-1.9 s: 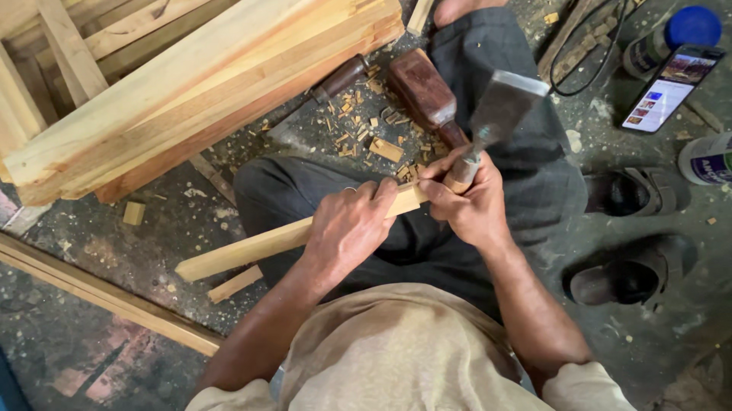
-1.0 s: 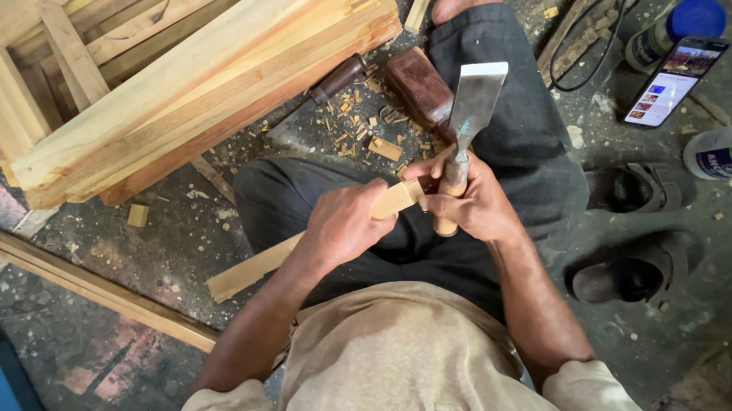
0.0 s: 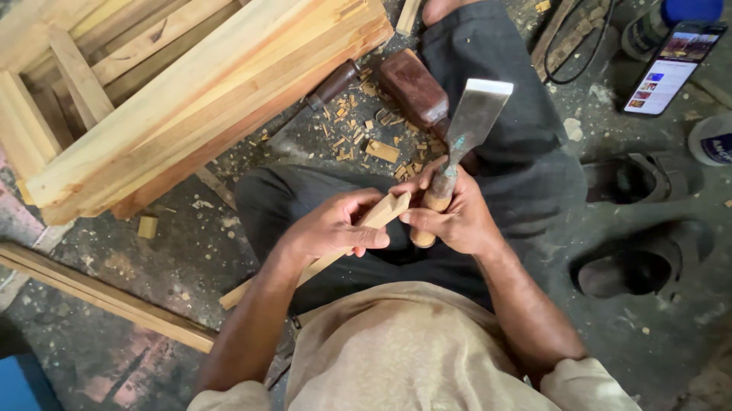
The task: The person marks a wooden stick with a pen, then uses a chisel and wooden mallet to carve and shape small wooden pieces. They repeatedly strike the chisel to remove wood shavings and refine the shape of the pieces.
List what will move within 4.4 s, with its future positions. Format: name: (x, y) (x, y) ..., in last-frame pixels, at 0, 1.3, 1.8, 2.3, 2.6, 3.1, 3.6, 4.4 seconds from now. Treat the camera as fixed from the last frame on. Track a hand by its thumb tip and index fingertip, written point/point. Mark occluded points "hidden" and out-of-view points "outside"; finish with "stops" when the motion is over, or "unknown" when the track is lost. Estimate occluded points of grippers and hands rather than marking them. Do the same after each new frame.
light wooden stick: (337, 245) (343, 229) (340, 232) (337, 224) (334, 230) (333, 236) (77, 179) (296, 192)
wide chisel with light wooden handle: (453, 160) (458, 157) (457, 156) (451, 154) (431, 156) (416, 166) (399, 157) (399, 157)
left hand: (387, 239)/(396, 214) (368, 230)/(354, 237) (366, 226)/(348, 231) (368, 217)/(356, 194) (369, 223)/(361, 192) (354, 223)/(364, 201) outside (255, 234)/(219, 212)
right hand: (406, 215)/(423, 185) (418, 197)/(436, 169) (414, 191)/(439, 169) (415, 183)/(433, 159) (412, 181)/(421, 163) (416, 179)/(434, 164) (395, 186)/(399, 157) (367, 150)/(361, 135)

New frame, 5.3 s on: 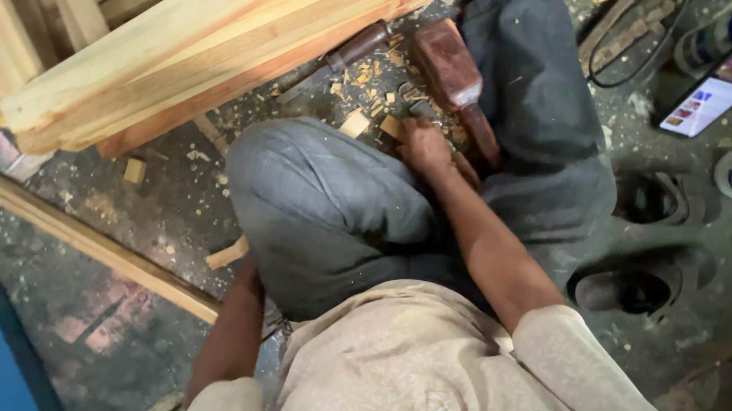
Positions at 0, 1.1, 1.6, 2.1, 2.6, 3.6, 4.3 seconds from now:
light wooden stick: (353, 124) (382, 138) (392, 147) (270, 203) stops
wide chisel with light wooden handle: (446, 143) (446, 143) (449, 122) (414, 92) outside outside outside
reddish-brown wooden mallet: (451, 72) (451, 72) (451, 72) (451, 72) (451, 72) (476, 78) (474, 85)
small flat wooden block: (392, 128) (402, 143) (409, 144) (409, 144) hidden hidden hidden
left hand: (294, 216)/(286, 205) (292, 218)/(288, 200) (284, 218)/(283, 199) (325, 146)/(312, 98) (446, 77)/(438, 67) (477, 95)/(466, 72) (480, 116)/(460, 105)
right hand: (398, 148)/(404, 122) (395, 158)/(410, 128) (455, 155)/(462, 140) (432, 134)/(432, 125) (476, 120)/(491, 107) (472, 140)/(503, 120) (476, 146)/(501, 128)

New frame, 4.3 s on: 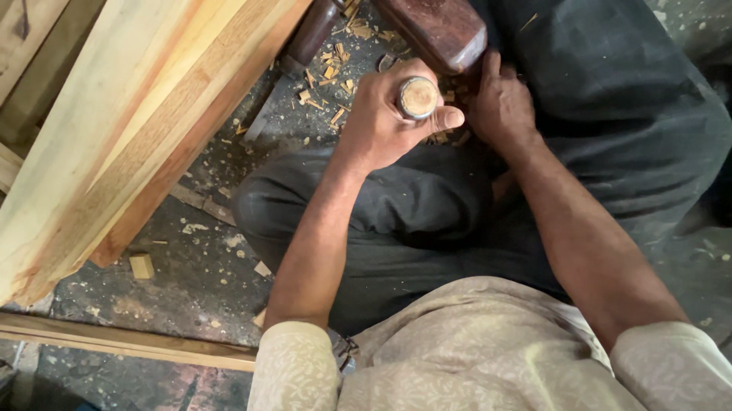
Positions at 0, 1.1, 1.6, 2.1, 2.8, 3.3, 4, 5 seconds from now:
wide chisel with light wooden handle: (415, 100) (415, 105) (414, 107) (414, 110) (406, 112) (396, 108) (388, 113) (421, 94)
reddish-brown wooden mallet: (440, 31) (437, 32) (438, 33) (439, 34) (455, 31) (721, 97) (549, 60) hidden
left hand: (464, 118)/(431, 101) (462, 131)/(429, 107) (458, 129)/(428, 106) (458, 134)/(427, 109) (449, 129)/(419, 115) (438, 121)/(409, 108) (425, 130)/(406, 115) (458, 103)/(433, 98)
right hand: (468, 96)/(492, 61) (471, 101)/(492, 58) (466, 102)/(493, 57) (473, 101)/(494, 56) (469, 100)/(510, 37) (592, 116)/(628, 95) (581, 123)/(692, 15) (663, 185)/(708, 173)

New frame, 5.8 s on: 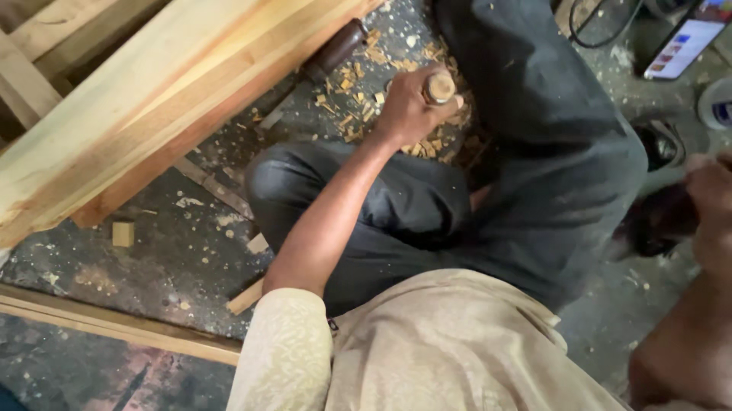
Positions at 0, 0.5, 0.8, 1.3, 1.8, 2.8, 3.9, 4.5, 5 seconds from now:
wide chisel with light wooden handle: (438, 89) (446, 99) (426, 61) (431, 77) (440, 83) (436, 94) (430, 70) (448, 84) (449, 82)
reddish-brown wooden mallet: (669, 215) (549, 93) (643, 147) (644, 168) (638, 160) (629, 151) (654, 168) (645, 169) (720, 199)
left hand: (462, 100)/(449, 93) (469, 102)/(455, 90) (460, 84)/(440, 85) (467, 82)/(445, 78) (471, 92)/(446, 89) (465, 104)/(441, 99) (462, 81)/(439, 79) (476, 93)/(453, 85) (472, 97)/(455, 88)
right hand: (604, 197)/(682, 157) (565, 161)/(651, 88) (598, 209)/(687, 168) (600, 222)/(683, 189) (592, 212)/(673, 174) (592, 209)/(671, 170) (592, 220)/(662, 192) (586, 220)/(649, 192) (624, 194)/(723, 145)

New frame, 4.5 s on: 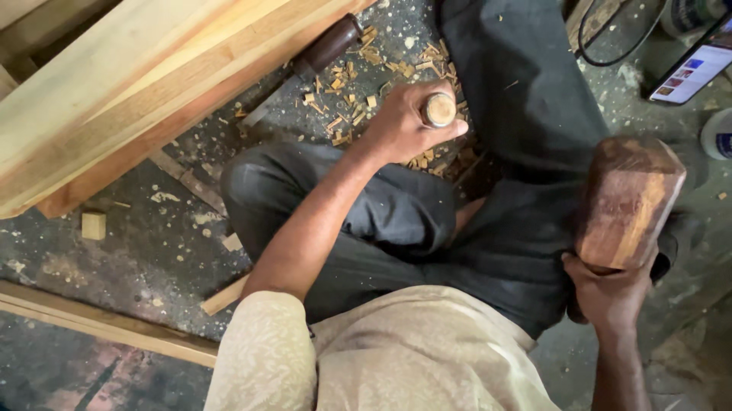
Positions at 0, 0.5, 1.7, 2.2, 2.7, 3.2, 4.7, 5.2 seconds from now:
wide chisel with light wooden handle: (437, 111) (438, 108) (436, 129) (433, 116) (473, 91) (435, 61) (415, 119) (412, 129)
reddish-brown wooden mallet: (628, 207) (695, 255) (544, 131) (602, 199) (586, 185) (601, 180) (660, 171) (512, 107)
left hand: (465, 122)/(442, 112) (461, 125)/(444, 114) (458, 132)/(447, 114) (461, 124)/(443, 115) (485, 111)/(471, 97) (473, 80)/(450, 73) (443, 133)/(421, 124) (434, 136)/(424, 124)
right hand: (567, 252)/(630, 229) (605, 235)/(704, 197) (556, 190)/(653, 126) (554, 252)/(640, 217) (556, 253)/(629, 208) (558, 249)/(635, 201) (595, 231)/(656, 204) (543, 166)/(604, 96)

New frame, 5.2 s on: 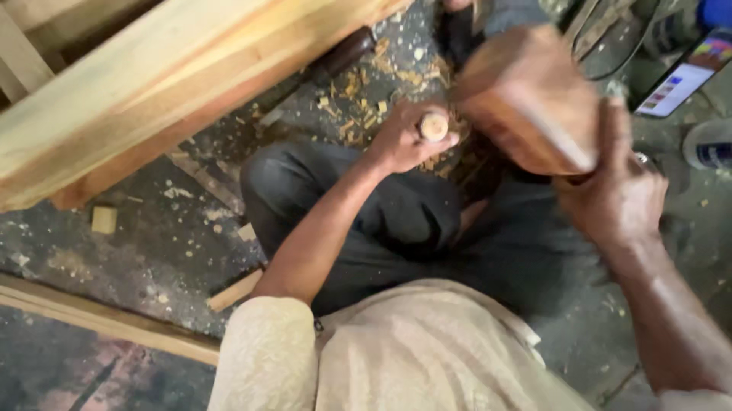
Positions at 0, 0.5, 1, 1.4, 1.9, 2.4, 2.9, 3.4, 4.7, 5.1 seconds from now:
light wooden stick: (247, 232) (247, 232) (247, 232) (247, 232) (247, 232) (299, 193) (343, 160) (379, 132) hidden (233, 218)
wide chisel with light wooden handle: (431, 128) (401, 74) (436, 85) (453, 112) (449, 118) (483, 57) (497, 70) (514, 81) (419, 88) (420, 77)
reddish-brown wooden mallet: (531, 105) (497, 84) (456, 66) (609, 56) (533, 115) (496, 68) stops
left hand: (452, 135)/(442, 124) (437, 72)/(415, 74) (474, 89)/(451, 86) (485, 121)/(463, 109) (476, 129)/(466, 109) (494, 74)/(488, 65) (561, 38)/(524, 39) (380, 151)/(371, 140) (412, 120)/(413, 114) (418, 125)/(412, 115)
right hand: (556, 165)/(614, 98) (482, 154)/(535, 97) (456, 122)/(498, 67) (555, 124)/(623, 84) (556, 181)/(612, 111) (474, 129)/(529, 77) (461, 115)/(472, 90) (497, 93)/(494, 88) (409, 117)/(410, 112) (408, 112)/(411, 108)

